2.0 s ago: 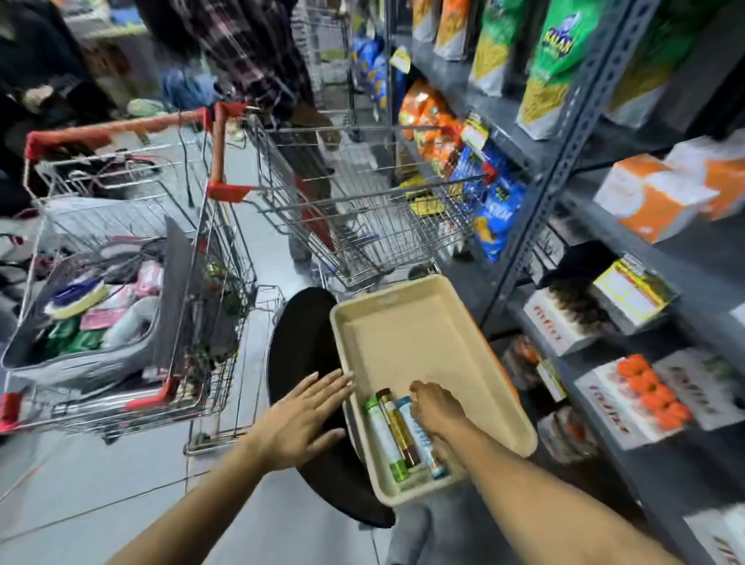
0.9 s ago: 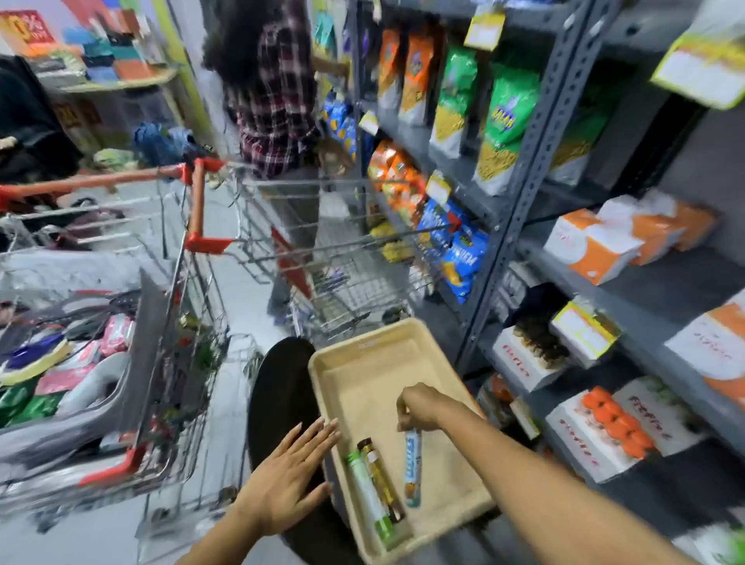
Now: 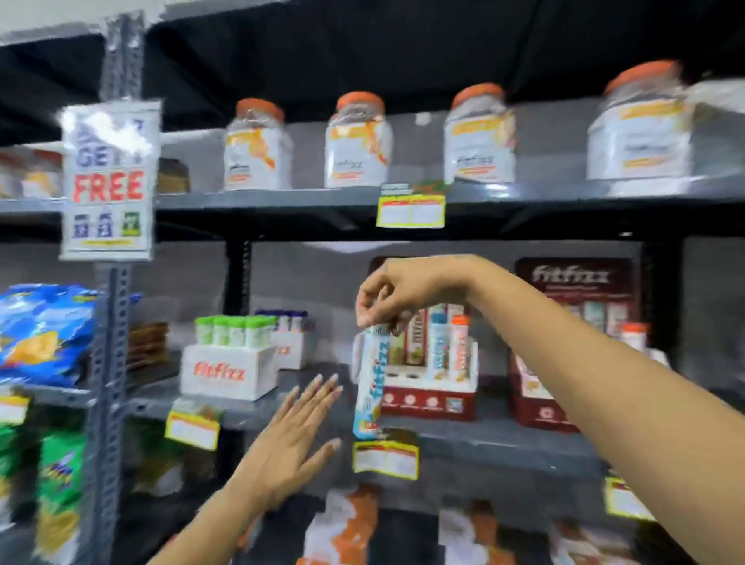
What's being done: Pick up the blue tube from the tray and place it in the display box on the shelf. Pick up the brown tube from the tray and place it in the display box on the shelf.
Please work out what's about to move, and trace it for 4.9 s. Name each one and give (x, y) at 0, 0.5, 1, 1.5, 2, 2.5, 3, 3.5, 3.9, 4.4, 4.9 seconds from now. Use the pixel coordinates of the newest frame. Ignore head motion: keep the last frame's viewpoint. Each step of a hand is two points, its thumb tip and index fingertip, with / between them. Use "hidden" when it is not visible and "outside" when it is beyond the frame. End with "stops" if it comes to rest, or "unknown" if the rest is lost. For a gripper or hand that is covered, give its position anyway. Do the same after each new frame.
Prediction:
blue fitfizz tube: (371, 379) (581, 318) (685, 294) (709, 304) (709, 338) (705, 351) hidden hidden hidden hidden hidden
left hand: (341, 437)/(340, 385) (521, 393)/(519, 344) (580, 412)/(547, 359) (601, 409)/(567, 390) (583, 421)/(568, 434) (586, 420)/(572, 416) (613, 386)/(595, 344) outside/(287, 499) outside unknown
right hand: (364, 322)/(367, 323) (572, 263)/(556, 267) (643, 237)/(653, 244) (675, 253)/(687, 259) (678, 296)/(690, 293) (682, 319)/(680, 316) (684, 276)/(705, 243) (341, 428)/(351, 385) outside outside outside

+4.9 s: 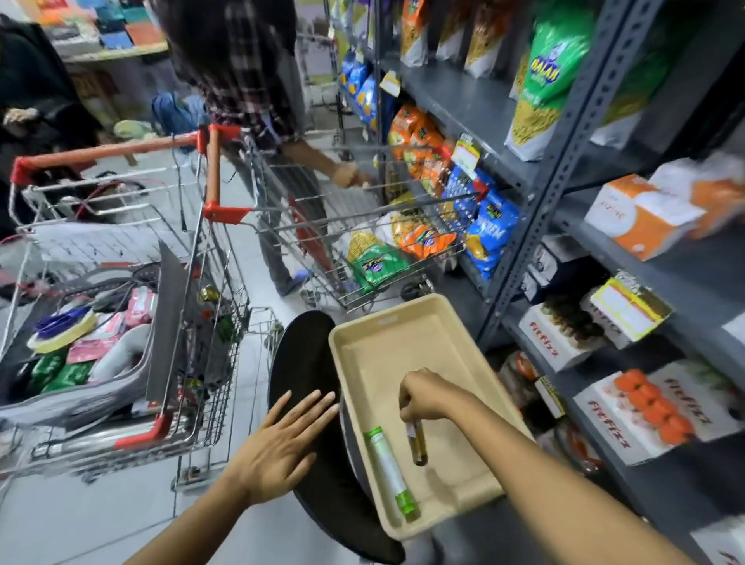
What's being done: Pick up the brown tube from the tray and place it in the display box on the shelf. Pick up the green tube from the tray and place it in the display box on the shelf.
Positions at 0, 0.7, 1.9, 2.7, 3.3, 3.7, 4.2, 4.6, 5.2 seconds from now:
green fitfizz tube: (390, 471) (390, 471) (390, 471) (390, 471) (390, 471) (390, 471) (430, 455) (407, 469) (412, 411)
left hand: (315, 455)/(335, 403) (619, 249)/(642, 168) unknown
right hand: (405, 419)/(409, 415) outside unknown

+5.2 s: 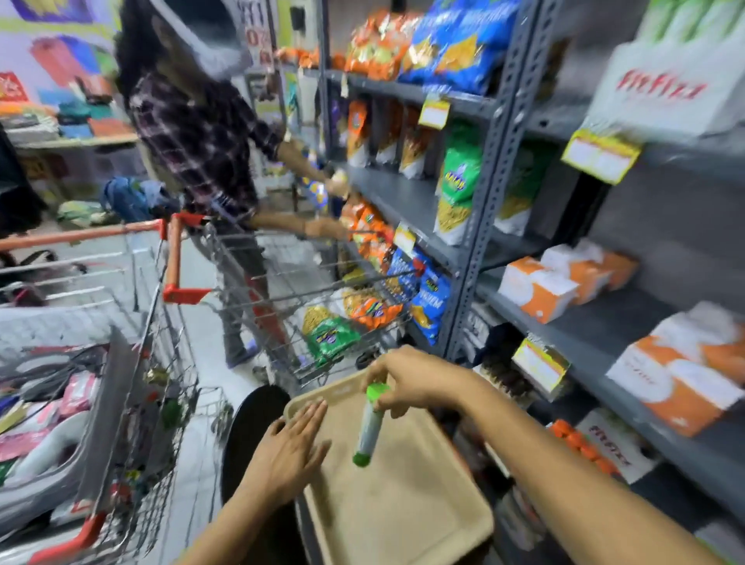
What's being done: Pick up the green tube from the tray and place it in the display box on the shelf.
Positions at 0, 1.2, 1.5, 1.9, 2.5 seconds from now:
green fitfizz tube: (370, 425) hidden hidden hidden outside
left hand: (330, 433)/(323, 407) outside outside outside outside

